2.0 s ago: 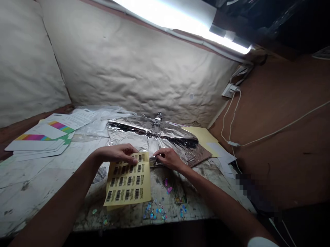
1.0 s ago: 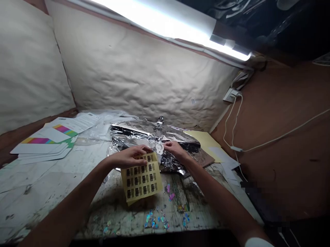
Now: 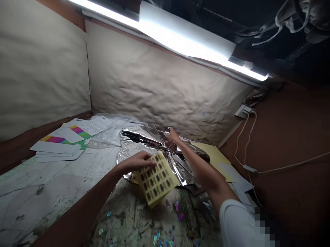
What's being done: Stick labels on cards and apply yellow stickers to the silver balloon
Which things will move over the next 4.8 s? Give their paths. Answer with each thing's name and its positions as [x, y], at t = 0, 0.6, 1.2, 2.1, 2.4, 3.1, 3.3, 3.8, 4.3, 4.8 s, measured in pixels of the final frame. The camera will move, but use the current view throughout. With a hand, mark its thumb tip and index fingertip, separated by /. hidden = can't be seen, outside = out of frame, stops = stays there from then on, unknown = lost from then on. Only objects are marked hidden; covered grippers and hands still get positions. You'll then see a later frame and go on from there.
yellow barcode sticker sheet: [156, 179] [158, 173] [160, 176] [162, 172] [159, 174] [146, 153] [148, 153] [148, 154] [146, 154] [145, 147]
left hand: [158, 165]/[158, 169] [159, 151]/[157, 156] [160, 154]/[160, 155] [158, 154]/[155, 161] [157, 154]/[155, 156] [138, 145]/[138, 144] [139, 146]/[139, 145] [140, 147]/[139, 145] [139, 147]/[139, 145] [137, 140]/[137, 139]
right hand: [165, 134]/[167, 129] [168, 162]/[166, 163] [163, 155]/[160, 154] [167, 154]/[164, 154] [166, 155]/[164, 155] [160, 177]/[164, 177] [162, 181]/[165, 181] [162, 180]/[164, 182] [160, 178]/[162, 177] [166, 191]/[158, 187]

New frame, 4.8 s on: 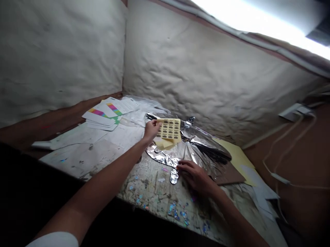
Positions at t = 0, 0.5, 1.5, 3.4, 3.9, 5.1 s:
yellow barcode sticker sheet: [168, 131] [174, 128] [172, 183] [182, 173] [184, 155] [181, 147]
silver foil balloon: [183, 145] [183, 145] [188, 142] hidden [195, 131] [195, 131]
left hand: [163, 123]/[162, 122] [166, 124]/[168, 126] [180, 166]/[177, 164] [185, 158]/[182, 158] [185, 140]/[182, 136] [177, 130]/[173, 133]
right hand: [184, 173]/[177, 168] [184, 172]/[177, 168] [187, 154]/[187, 154] unknown

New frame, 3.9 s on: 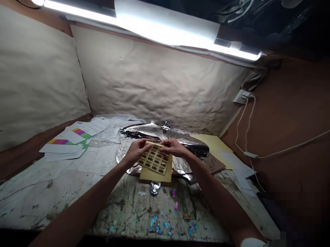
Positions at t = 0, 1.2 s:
yellow barcode sticker sheet: [156, 161] [150, 155]
left hand: [153, 146]/[153, 143] [144, 139]/[143, 143]

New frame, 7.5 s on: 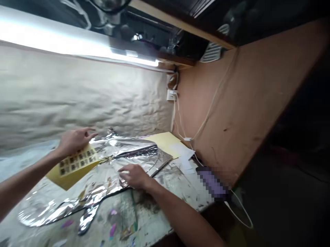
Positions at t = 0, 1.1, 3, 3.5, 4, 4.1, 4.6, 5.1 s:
yellow barcode sticker sheet: [76, 163] [118, 172] hidden outside outside outside outside outside
silver foil balloon: [103, 175] [96, 151] [105, 149] stops
small barcode sticker: hidden hidden [129, 157] [91, 188] [87, 192] [87, 191] [88, 193] hidden
left hand: [93, 136]/[90, 133] [117, 144]/[117, 144] unknown
right hand: [117, 176]/[116, 175] [128, 172]/[128, 169] [126, 166]/[127, 166] [89, 193]/[91, 185] [86, 197]/[86, 190] [86, 197]/[86, 190] [89, 196]/[85, 191] [97, 191]/[91, 189]

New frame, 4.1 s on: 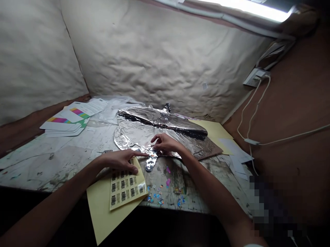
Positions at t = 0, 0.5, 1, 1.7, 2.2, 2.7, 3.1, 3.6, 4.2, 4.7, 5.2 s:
yellow barcode sticker sheet: [123, 188] [123, 188] [123, 189] [122, 189] [121, 189] [127, 175] [129, 177] [133, 181] [133, 177] [141, 149] [140, 164]
silver foil balloon: [158, 134] [158, 134] [158, 134] [158, 134] [156, 134] [154, 130] [154, 130] [153, 123] [160, 115] stops
left hand: [138, 173]/[149, 155] [139, 173]/[149, 156] [138, 174]/[148, 155] [138, 175]/[148, 155] [136, 173]/[150, 151] [137, 162]/[148, 139] [141, 162]/[150, 137] [144, 167]/[153, 148] [142, 166]/[153, 148] [140, 133]/[141, 125] [145, 146]/[147, 147]
right hand: [153, 149]/[152, 144] [154, 148]/[151, 144] [159, 148]/[155, 144] [160, 154]/[160, 155] [162, 147]/[162, 148] [166, 140]/[165, 143] [164, 138]/[163, 139] [160, 126]/[164, 129] [163, 109]/[162, 107] [152, 139]/[151, 132] [153, 149]/[151, 147]

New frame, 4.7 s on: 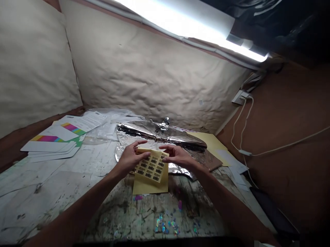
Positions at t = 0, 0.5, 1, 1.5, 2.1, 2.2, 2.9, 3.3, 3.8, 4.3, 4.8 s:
yellow barcode sticker sheet: [152, 170] [150, 187] [148, 188] [151, 190] [135, 220] [135, 220] [135, 220] [135, 221] [132, 224] stops
left hand: [151, 153]/[147, 142] [156, 167]/[155, 166] [155, 168]/[155, 167] [157, 169]/[156, 168] [153, 192]/[161, 176] [152, 193]/[160, 176] [153, 193]/[160, 173] [153, 194]/[160, 175] [151, 195]/[160, 174] stops
right hand: [163, 159]/[159, 149] [163, 168]/[160, 166] [164, 168]/[163, 166] [165, 168]/[163, 169] [161, 166]/[162, 164] [160, 167]/[160, 165] [160, 167]/[157, 163] [165, 167]/[161, 163] [161, 168]/[156, 157] [160, 169]/[156, 159] [166, 176]/[163, 169]

